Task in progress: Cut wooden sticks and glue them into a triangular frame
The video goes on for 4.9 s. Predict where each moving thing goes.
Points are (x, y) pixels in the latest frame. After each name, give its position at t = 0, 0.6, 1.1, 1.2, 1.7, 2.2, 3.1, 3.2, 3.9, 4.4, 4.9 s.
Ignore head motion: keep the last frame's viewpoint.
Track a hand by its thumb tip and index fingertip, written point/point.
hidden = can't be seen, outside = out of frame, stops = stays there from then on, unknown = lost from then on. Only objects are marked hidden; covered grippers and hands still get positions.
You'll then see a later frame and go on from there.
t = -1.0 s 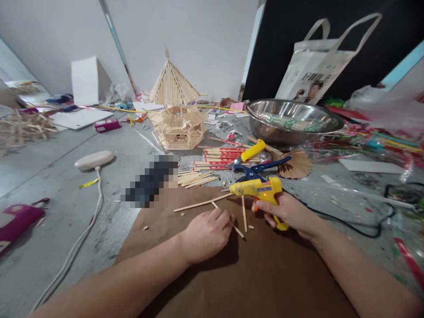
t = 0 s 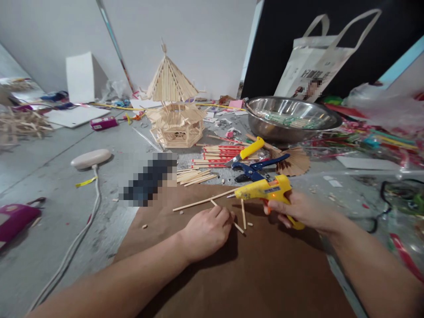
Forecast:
yellow hot glue gun: (268, 191) (249, 196) (246, 196) (246, 196) (246, 196) (246, 195) (248, 193) (247, 193) (247, 193) (270, 189) (283, 209)
right hand: (265, 204)/(265, 208) (247, 210)/(244, 206) (244, 211)/(236, 200) (244, 210)/(235, 200) (243, 210)/(237, 202) (243, 210)/(238, 203) (244, 207)/(249, 213) (244, 207)/(248, 212) (243, 207)/(247, 211) (265, 203)/(267, 210) (288, 219)/(285, 230)

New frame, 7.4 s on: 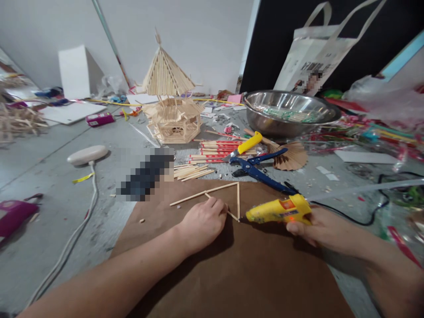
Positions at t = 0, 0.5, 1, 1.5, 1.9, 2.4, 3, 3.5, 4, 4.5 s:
yellow hot glue gun: (283, 210) (282, 210) (283, 210) (283, 212) (283, 209) (281, 209) (293, 196) (294, 190) (291, 186) (263, 178)
left hand: (223, 217)/(222, 214) (223, 217)/(222, 214) (223, 217)/(222, 214) (223, 216)/(222, 214) (223, 217)/(222, 214) (223, 217)/(222, 214) (223, 217)/(223, 214) (204, 198)/(205, 196) (197, 200)/(200, 192) (204, 196)/(203, 192)
right hand: (284, 225)/(292, 237) (282, 225)/(292, 237) (284, 223)/(293, 233) (285, 228)/(297, 236) (285, 223)/(293, 234) (283, 223)/(289, 233) (292, 208)/(283, 215) (293, 198)/(281, 205) (288, 192)/(276, 195) (263, 178)/(252, 191)

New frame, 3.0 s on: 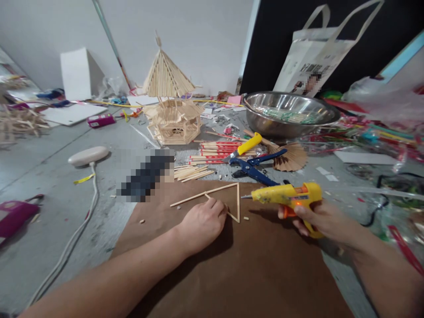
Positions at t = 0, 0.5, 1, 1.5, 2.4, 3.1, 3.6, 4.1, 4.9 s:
yellow hot glue gun: (292, 197) (294, 191) (290, 187) (262, 178) (256, 186) (292, 171) (340, 161) (318, 172) (318, 182)
left hand: (223, 218)/(222, 215) (204, 198)/(204, 197) (197, 201)/(200, 193) (204, 197)/(203, 193) (205, 196)/(199, 192) (201, 202)/(195, 198) (199, 201)/(194, 198) (200, 200)/(195, 198) (196, 198)/(195, 199)
right hand: (292, 209)/(282, 215) (292, 199)/(281, 206) (288, 192)/(276, 196) (263, 178)/(252, 192) (255, 188)/(246, 195) (293, 168)/(285, 183) (330, 161)/(328, 169) (319, 169)/(330, 188) (218, 204)/(222, 205)

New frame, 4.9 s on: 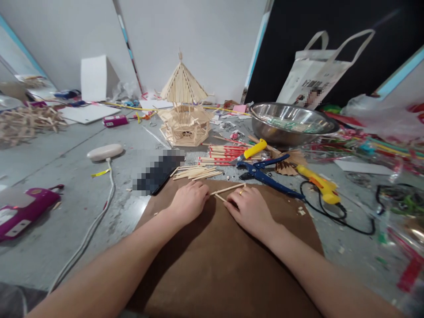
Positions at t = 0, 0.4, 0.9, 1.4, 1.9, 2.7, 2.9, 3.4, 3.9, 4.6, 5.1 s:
short wooden stick: hidden hidden hidden hidden hidden hidden hidden hidden (232, 214) (230, 236) (218, 207)
left hand: (207, 195)/(205, 197) (208, 195)/(205, 198) (208, 196)/(206, 200) (208, 197)/(206, 199) (212, 198)/(207, 197) (196, 182)/(194, 183) (191, 180)/(188, 179) (191, 178)/(189, 180) (214, 211)/(210, 213) (222, 233)/(218, 231) (215, 212)/(209, 220)
right hand: (227, 201)/(231, 203) (230, 200)/(234, 204) (231, 200)/(233, 204) (230, 200)/(233, 204) (246, 189)/(246, 193) (251, 189)/(251, 196) (253, 187)/(253, 195) (256, 185)/(255, 190) (256, 193)/(253, 196) (244, 232)/(243, 237) (247, 223)/(241, 222)

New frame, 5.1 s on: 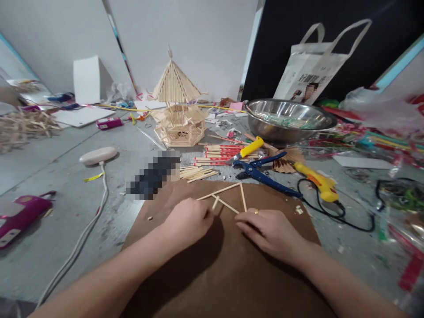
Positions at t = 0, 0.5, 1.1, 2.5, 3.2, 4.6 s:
yellow hot glue gun: (319, 181) (319, 181) (319, 181) hidden (297, 178) (267, 191)
right hand: (243, 225)/(236, 223) (251, 214)/(246, 214) (254, 212)/(247, 213) unknown

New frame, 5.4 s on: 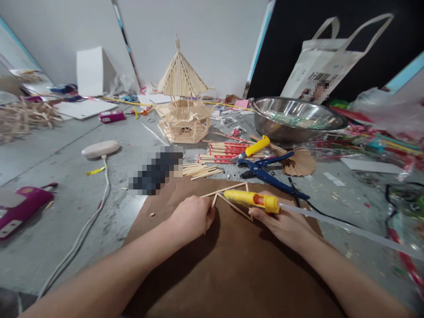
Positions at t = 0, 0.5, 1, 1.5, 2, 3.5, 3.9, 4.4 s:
right hand: (252, 209)/(252, 207) (247, 208)/(251, 209) (245, 207)/(249, 206) (245, 207)/(247, 205) (245, 207)/(248, 205) (244, 208)/(247, 206) stops

